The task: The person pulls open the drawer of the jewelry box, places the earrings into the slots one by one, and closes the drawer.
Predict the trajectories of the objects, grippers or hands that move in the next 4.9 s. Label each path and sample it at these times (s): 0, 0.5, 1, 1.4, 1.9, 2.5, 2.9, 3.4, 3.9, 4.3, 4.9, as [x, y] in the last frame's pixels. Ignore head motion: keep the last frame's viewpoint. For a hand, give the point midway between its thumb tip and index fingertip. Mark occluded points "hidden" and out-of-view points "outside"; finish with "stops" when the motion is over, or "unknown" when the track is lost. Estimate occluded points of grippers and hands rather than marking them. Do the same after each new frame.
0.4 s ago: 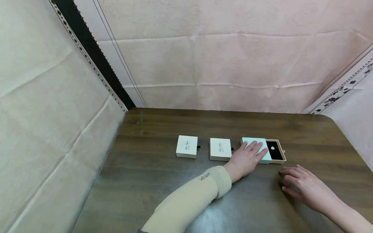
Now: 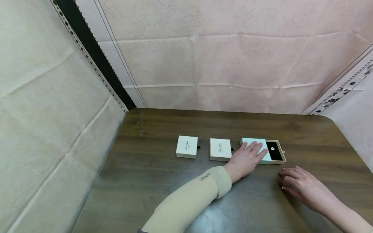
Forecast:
small white flower earring: [283, 188] [282, 181] [282, 173] [282, 168] [279, 157] [276, 154] stops
right hand: [283, 188] [280, 187] [282, 181] [282, 169] [279, 158] [276, 153] stops

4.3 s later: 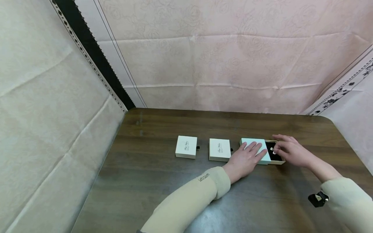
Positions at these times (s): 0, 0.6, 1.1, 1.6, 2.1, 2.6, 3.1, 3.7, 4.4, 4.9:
right hand: [274, 152] [274, 154] [276, 154] [275, 154] [281, 148] [283, 150] [281, 153] [279, 153] [273, 153] [270, 153]

